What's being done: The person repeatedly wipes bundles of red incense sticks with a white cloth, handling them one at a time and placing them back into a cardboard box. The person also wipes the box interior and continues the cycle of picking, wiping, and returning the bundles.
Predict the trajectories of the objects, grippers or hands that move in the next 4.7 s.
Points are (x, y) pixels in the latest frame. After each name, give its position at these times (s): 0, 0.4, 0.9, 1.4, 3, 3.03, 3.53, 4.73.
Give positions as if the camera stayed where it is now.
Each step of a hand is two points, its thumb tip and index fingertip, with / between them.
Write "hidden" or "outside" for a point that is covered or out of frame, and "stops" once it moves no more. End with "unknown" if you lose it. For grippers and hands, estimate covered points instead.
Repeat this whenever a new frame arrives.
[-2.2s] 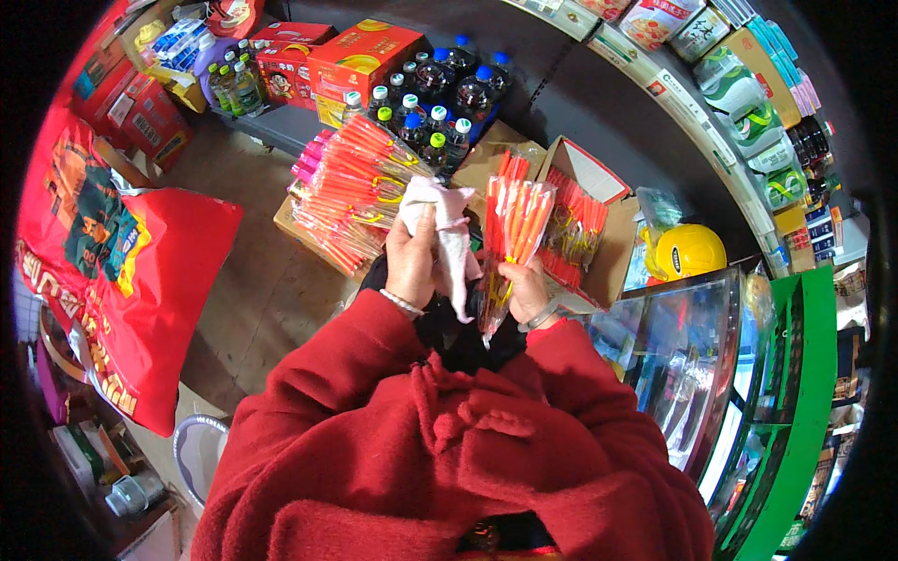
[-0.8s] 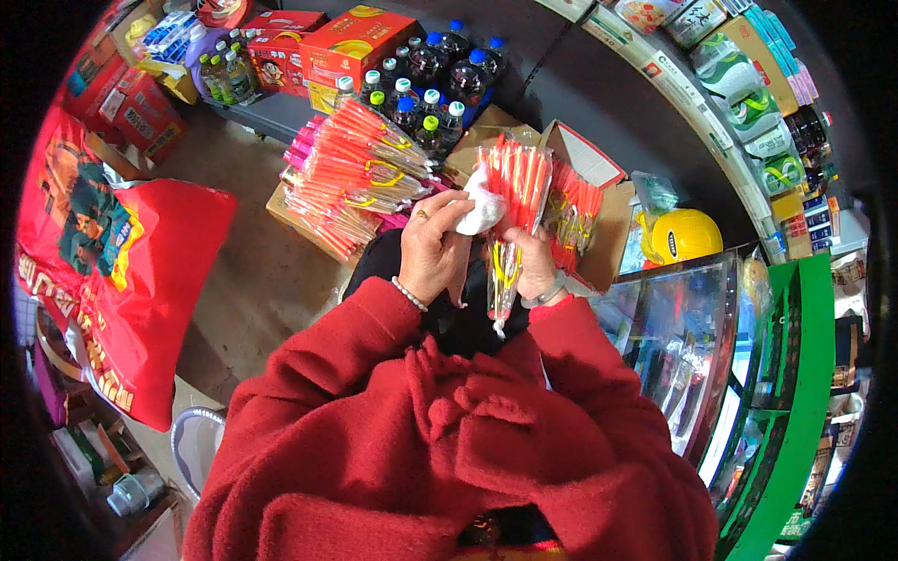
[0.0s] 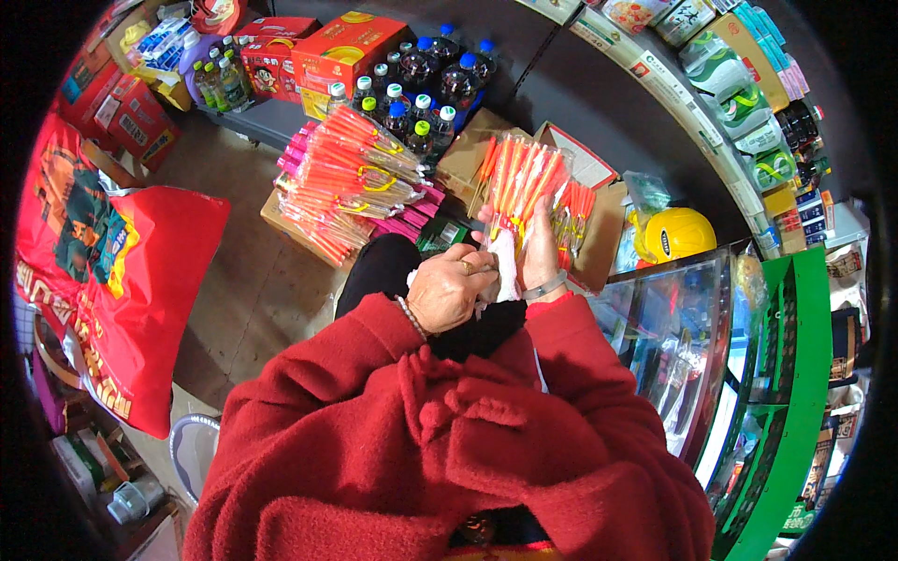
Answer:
white cloth: (502, 266) (446, 241) (444, 221) (434, 231) (476, 210) (475, 210) (479, 233) (417, 238)
wrapped bundle of red incense sticks: (518, 210) (516, 218) (492, 233) (483, 240) (459, 215) (459, 215) (480, 199) (447, 225)
left hand: (475, 292)/(493, 278) (427, 221)/(438, 213) (454, 218)/(466, 218) (439, 211)/(449, 209) (461, 243)/(474, 216) (462, 245)/(475, 217) (444, 253)/(463, 227) (436, 208)/(428, 188)
right hand: (553, 197)/(498, 193) (540, 203)/(500, 203) (489, 222)/(478, 216) (480, 229)/(468, 233) (478, 284)/(463, 265) (477, 284)/(463, 265) (485, 256)/(480, 257) (456, 295)/(463, 276)

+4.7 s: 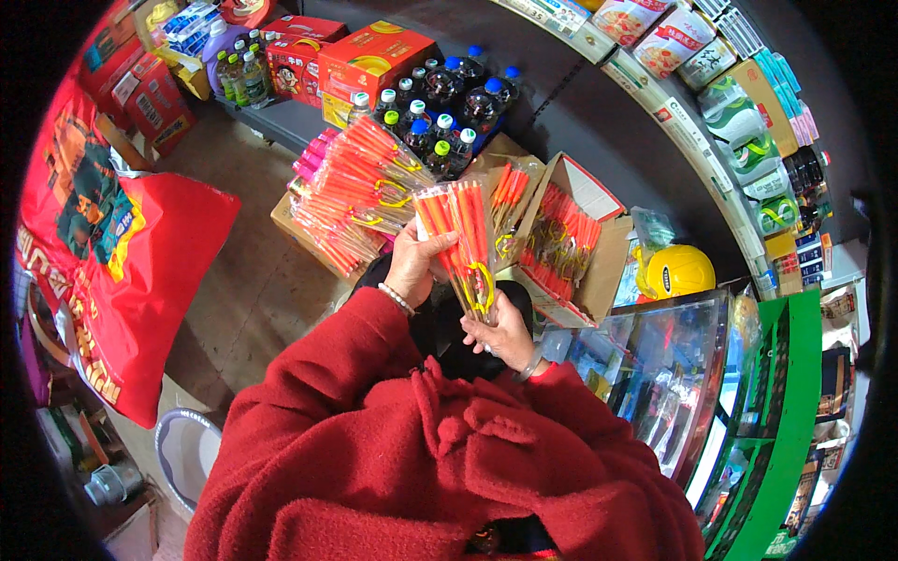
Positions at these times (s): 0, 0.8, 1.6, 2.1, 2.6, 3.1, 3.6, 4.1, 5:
white cloth: (432, 259) hidden (460, 291) (468, 303) (476, 316) (485, 330) (458, 296) (466, 291) (471, 287)
wrapped bundle of red incense sticks: (463, 250) (465, 259) (491, 257) (496, 287) (493, 335) (497, 312) (612, 265) (595, 277) (579, 279)
left hand: (454, 232)/(448, 211) (455, 247)/(450, 233) (475, 262)/(472, 248) (480, 314)/(492, 296) (475, 353)/(476, 342) (489, 263)/(507, 311) (458, 247)/(474, 272) (465, 253)/(476, 277) (468, 256)/(476, 277)
right hand: (465, 318)/(472, 300) (466, 324)/(466, 320) (482, 323)/(478, 329) (535, 303)/(547, 267) (525, 347)/(506, 306) (528, 347)/(525, 301) (596, 286)/(607, 273) (580, 288)/(602, 279) (564, 306)/(571, 305)

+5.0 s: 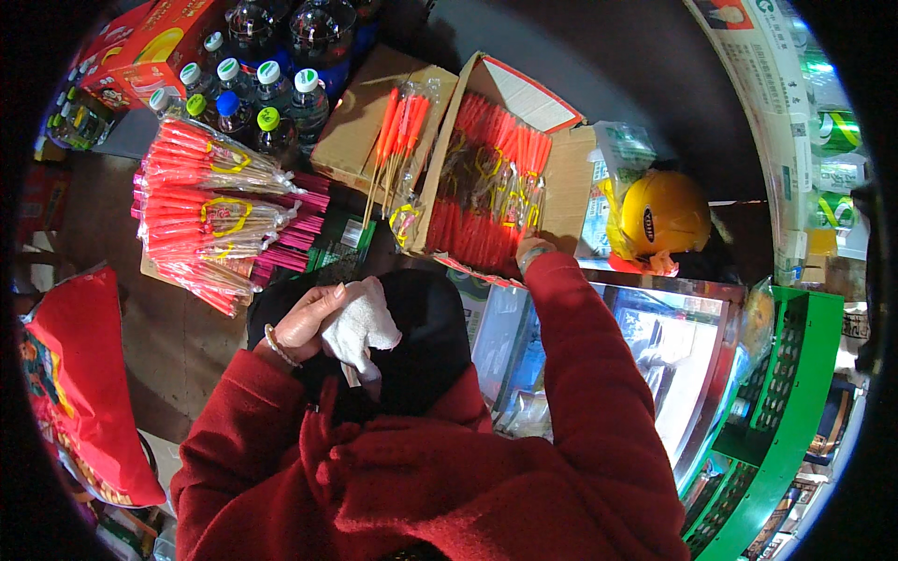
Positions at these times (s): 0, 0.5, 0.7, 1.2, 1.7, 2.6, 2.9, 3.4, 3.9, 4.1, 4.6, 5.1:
white cloth: (359, 325) (359, 324) (358, 323) (360, 311) (328, 282) (301, 313) (274, 345) (335, 397) (284, 318) (281, 313) (307, 287) (299, 288)
left hand: (341, 285)/(367, 299) (343, 285)/(369, 300) (346, 286)/(369, 297) (356, 308)/(366, 286) (321, 304)/(330, 259) (269, 364)/(213, 234) (228, 388)/(141, 381) (213, 362)/(224, 318) (256, 328)/(290, 274) (253, 307)/(281, 269) (293, 277)/(307, 258) (287, 279)/(300, 260)
right hand: (513, 251)/(522, 245) (510, 251)/(521, 243) (520, 257)/(526, 249) (508, 227)/(515, 214) (344, 289)/(337, 240) (338, 302)/(318, 262) (410, 326)/(369, 301) (464, 369)/(400, 342) (310, 331)/(283, 297) (308, 291)/(294, 261) (274, 177)/(269, 138) (253, 175)/(242, 124)

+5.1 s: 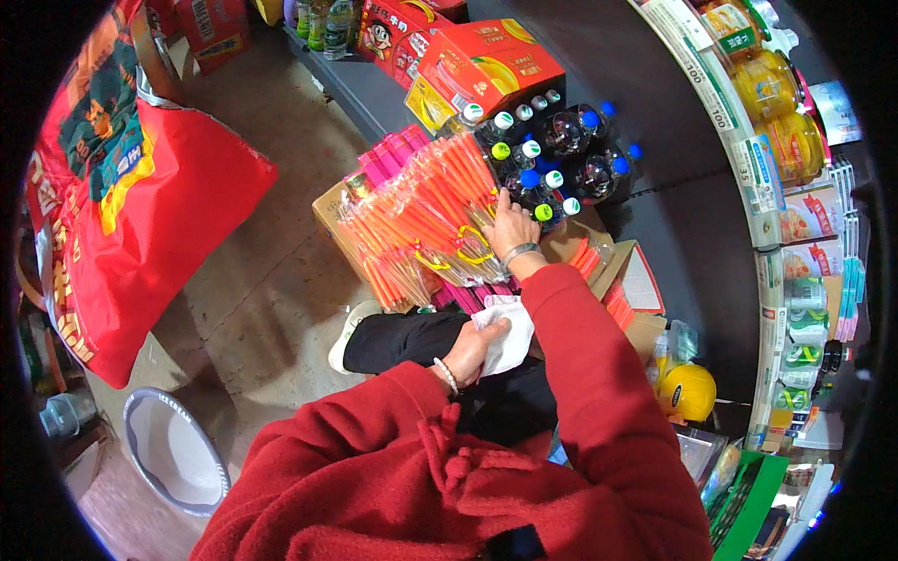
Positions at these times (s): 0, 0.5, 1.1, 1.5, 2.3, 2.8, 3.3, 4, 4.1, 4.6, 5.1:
white cloth: (505, 332) (507, 330) (493, 315) (505, 258) (521, 315) (496, 329) (508, 298) (564, 367) (567, 377) (564, 380) (563, 400)
wrapped bundle of red incense sticks: (480, 194) (479, 198) (517, 240) (541, 332) (554, 342) (552, 370) (562, 361) (572, 352) (576, 353) (605, 379) (612, 369)
left hand: (507, 322)/(514, 315) (509, 322)/(517, 315) (490, 304)/(499, 287) (518, 279)/(506, 236) (556, 334)/(548, 282) (542, 349)/(536, 300) (527, 315)/(525, 272) (558, 395)/(586, 372) (558, 404)/(583, 384) (559, 406)/(581, 384) (551, 433)/(579, 416)
right hand: (486, 228)/(506, 188) (494, 215)/(510, 206) (518, 265)/(527, 224) (522, 363)/(526, 320) (531, 368)/(565, 332) (519, 398)/(515, 375) (521, 392)/(525, 382) (530, 391)/(529, 383) (536, 388)/(533, 384) (616, 382)/(566, 380) (630, 377)/(577, 343)

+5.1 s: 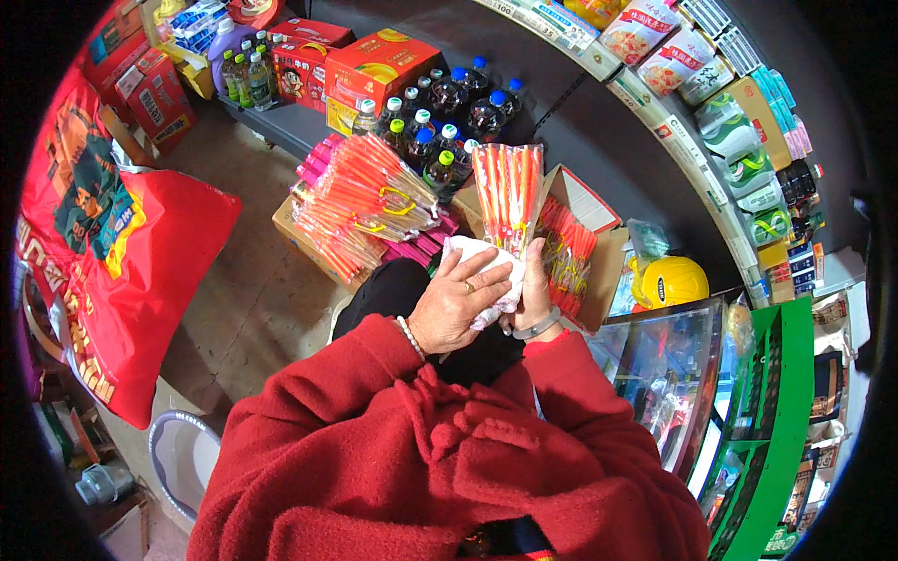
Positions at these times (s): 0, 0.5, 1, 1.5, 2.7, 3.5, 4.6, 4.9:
white cloth: (485, 275) (428, 230) (443, 237) (425, 267) (450, 210) (485, 273) (447, 247) (474, 240)
wrapped bundle of red incense sticks: (509, 224) (498, 223) (489, 225) (435, 228) (462, 217) (492, 209) (473, 213) (437, 229)
left hand: (490, 313)/(508, 286) (413, 212)/(424, 196) (459, 246)/(449, 210) (445, 236)/(443, 214) (475, 237)/(477, 196) (480, 296)/(489, 267) (446, 225)/(453, 210) (464, 238)/(456, 225)
right hand: (545, 237)/(490, 232) (499, 251)/(478, 246) (480, 261)/(478, 251) (450, 286)/(474, 249) (478, 283)/(467, 279) (536, 253)/(504, 271) (487, 281)/(495, 257) (461, 310)/(477, 262)

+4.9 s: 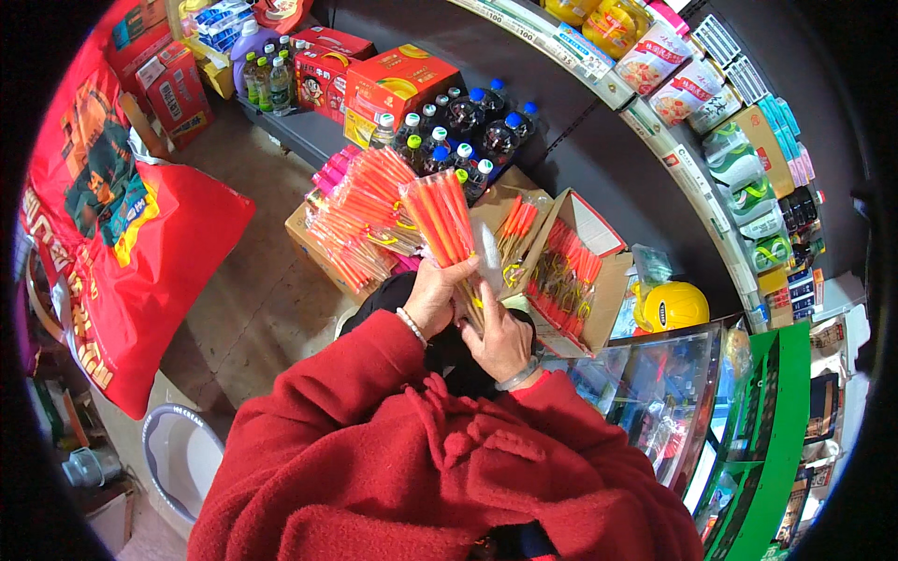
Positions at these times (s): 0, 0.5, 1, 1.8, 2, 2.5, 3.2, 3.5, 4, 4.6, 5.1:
white cloth: (485, 258) (494, 274) (437, 252) (503, 295) (462, 267) (448, 273) (459, 301) (463, 312) (470, 322) (485, 349) (497, 370)
wrapped bundle of red incense sticks: (450, 245) (460, 260) (492, 252) (516, 252) (528, 250) (481, 274) (474, 284) (485, 292) (486, 296) (505, 330) (508, 352)
left hand: (476, 256)/(469, 243) (473, 273)/(472, 247) (438, 244)/(440, 229) (491, 309)/(508, 283) (456, 255)/(469, 236) (465, 246)/(471, 230) (464, 268)/(461, 251) (481, 279)/(478, 262) (490, 294)/(488, 276) (515, 325)/(522, 311) (525, 315)/(529, 337)
right hand: (468, 326)/(487, 280) (471, 321)/(459, 321) (480, 314)/(471, 322) (500, 312)/(492, 316) (510, 311)/(497, 319) (508, 332)/(471, 338) (477, 346)/(465, 342) (489, 351)/(477, 350) (493, 343)/(489, 337) (533, 345)/(518, 293) (537, 361)/(536, 324)

